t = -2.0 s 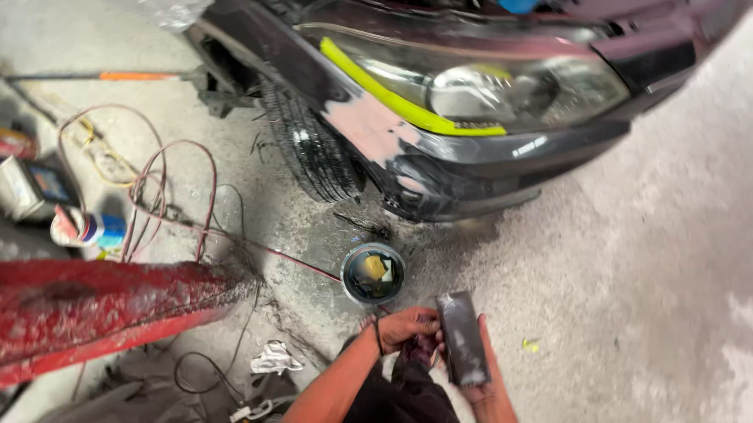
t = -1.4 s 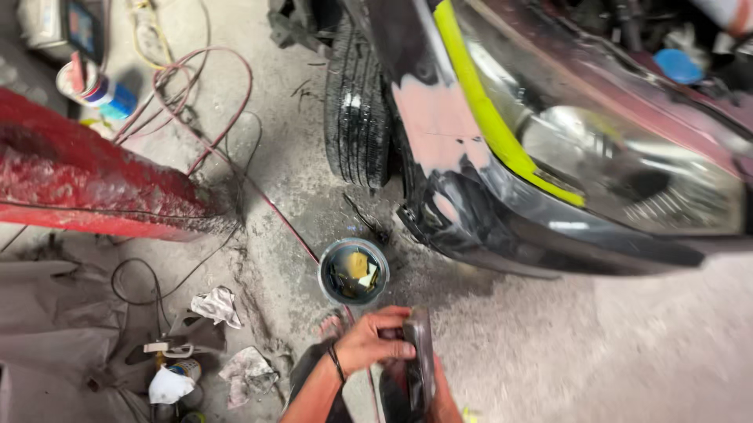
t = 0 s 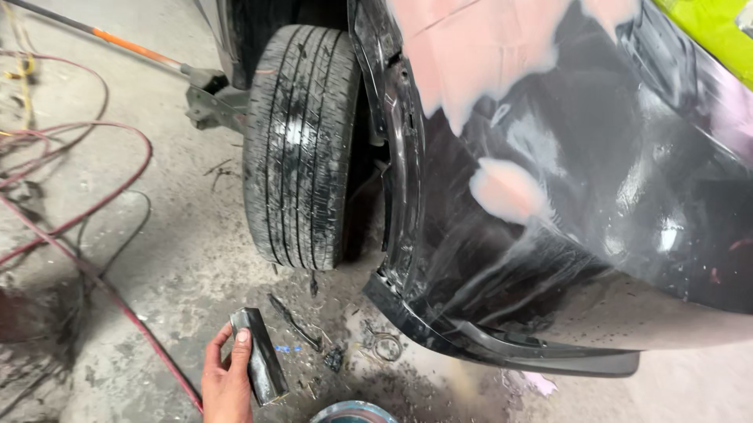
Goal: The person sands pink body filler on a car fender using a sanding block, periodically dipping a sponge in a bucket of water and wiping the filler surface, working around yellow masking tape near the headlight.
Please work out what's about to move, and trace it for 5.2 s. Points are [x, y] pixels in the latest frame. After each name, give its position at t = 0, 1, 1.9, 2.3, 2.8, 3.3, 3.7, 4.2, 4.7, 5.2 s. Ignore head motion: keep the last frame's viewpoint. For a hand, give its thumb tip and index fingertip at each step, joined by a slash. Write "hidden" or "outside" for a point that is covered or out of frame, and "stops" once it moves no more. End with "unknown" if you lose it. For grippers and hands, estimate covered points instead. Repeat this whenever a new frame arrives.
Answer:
sanding block wrapped in dark sandpaper: [259, 355] [384, 322] [478, 143] [489, 141] [540, 243] [529, 212] [500, 159] [468, 114] [455, 146] [441, 43]
left hand: [243, 337]/[239, 329] [398, 336]/[379, 303] [513, 172]/[484, 130] [516, 181]/[487, 137] [555, 240]/[551, 197] [551, 224]/[549, 178] [523, 191]/[512, 149] [493, 160]/[477, 116] [471, 151]/[461, 107] [467, 103]/[450, 56]
right hand: outside [573, 240]/[535, 251] outside [521, 390]/[525, 387] [652, 217]/[672, 213] [662, 230]/[681, 213] [673, 233]/[690, 207] [665, 231]/[681, 208] [658, 232]/[678, 213] [657, 223]/[676, 204]

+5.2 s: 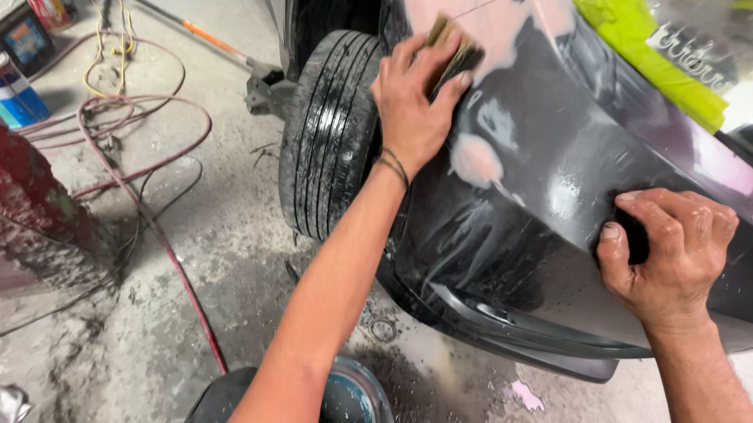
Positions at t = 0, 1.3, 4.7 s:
sanding block wrapped in dark sandpaper: [449, 54] [408, 52] [414, 82]
left hand: [466, 104]/[455, 65] [441, 51]/[413, 54] [427, 76]/[408, 49]
right hand: [614, 221]/[630, 206] [583, 229]/[595, 205] unknown

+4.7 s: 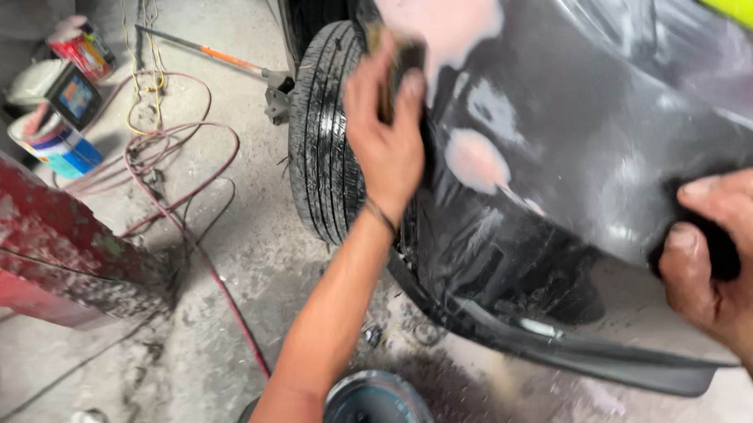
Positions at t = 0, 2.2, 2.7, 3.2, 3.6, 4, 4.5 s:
sanding block wrapped in dark sandpaper: [397, 66] outside [409, 69] [469, 6] outside outside outside
left hand: [409, 56]/[383, 28] outside [431, 70]/[406, 36] [483, 22]/outside outside outside outside

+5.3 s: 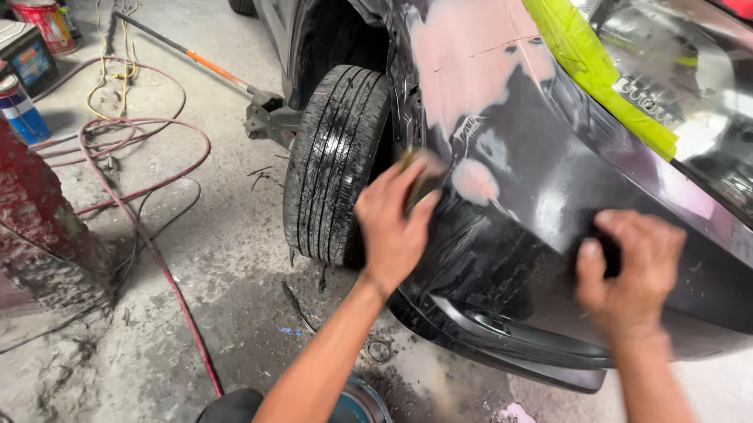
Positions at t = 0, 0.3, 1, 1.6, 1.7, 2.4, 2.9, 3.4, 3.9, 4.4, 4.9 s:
sanding block wrapped in dark sandpaper: [419, 176] [289, 341] [406, 298] [444, 79] [416, 49] [470, 66] [436, 41] [431, 11] [417, 10] [414, 24] [412, 52]
left hand: [429, 200]/[415, 169] [303, 329]/[294, 313] [416, 286]/[392, 278] [462, 81]/[424, 66] [451, 64]/[417, 54] [481, 55]/[444, 34] [462, 47]/[430, 33] [455, 24]/[421, 7] [444, 23]/outside [444, 39]/[414, 16] [447, 73]/[414, 47]
right hand: [570, 254]/[574, 241] outside [439, 285]/[446, 304] outside outside outside outside outside [496, 3]/outside outside outside

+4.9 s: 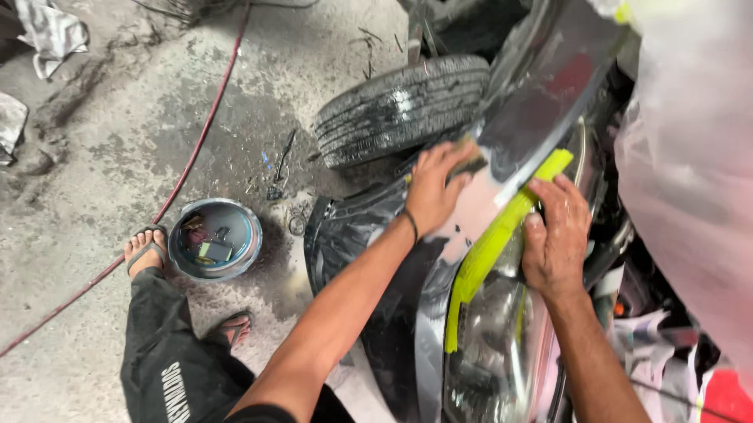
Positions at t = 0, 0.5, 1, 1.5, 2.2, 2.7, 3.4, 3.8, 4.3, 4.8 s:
sanding block wrapped in dark sandpaper: [461, 162] [443, 185] [432, 200] [416, 262] [416, 203] [439, 202] [435, 207] [424, 213] [446, 196] [487, 157]
left hand: [460, 196]/[464, 162] [440, 215]/[442, 181] [439, 217]/[438, 186] [431, 265]/[424, 229] [424, 238]/[417, 210] [443, 228]/[439, 197] [445, 224]/[446, 194] [440, 220]/[443, 188] [452, 209]/[458, 175] [472, 196]/[489, 162]
right hand: [533, 212]/[534, 183] [531, 215]/[532, 188] [529, 216]/[532, 186] [528, 215]/[532, 186] [524, 216]/[531, 187] [525, 218]/[530, 186] [523, 218]/[532, 185] [523, 223]/[531, 188] stops

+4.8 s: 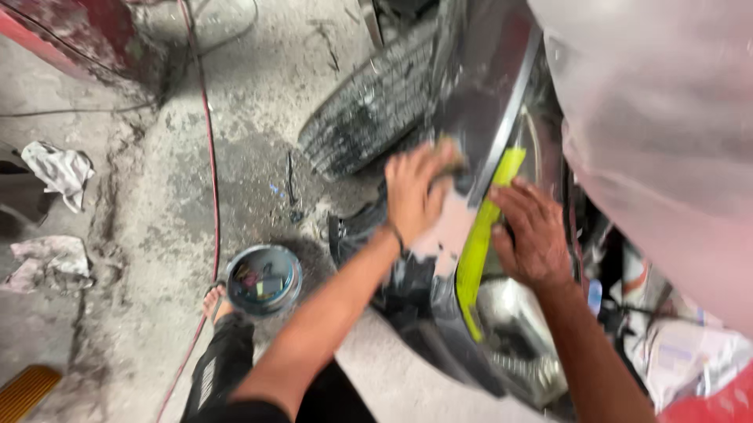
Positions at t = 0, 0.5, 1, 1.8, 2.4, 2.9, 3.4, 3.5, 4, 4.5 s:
sanding block wrapped in dark sandpaper: [445, 160] [441, 144] [458, 136] [454, 206] [449, 130] [445, 134] [436, 147] [432, 189] [268, 153] [283, 149]
left hand: [445, 201]/[447, 165] [441, 189]/[440, 161] [459, 170]/[459, 134] [451, 224]/[461, 190] [447, 169]/[447, 136] [443, 176]/[441, 142] [448, 170]/[439, 134] [442, 197]/[435, 161] [266, 124]/[261, 94] [269, 89]/[312, 92]
right hand: [496, 225]/[493, 194] [495, 227]/[490, 194] [484, 231]/[484, 195] [498, 223]/[498, 188] [499, 222]/[496, 189] [502, 224]/[496, 190] [496, 221]/[492, 189] [494, 220]/[493, 188] [490, 216]/[501, 189] [318, 185]/[282, 163]

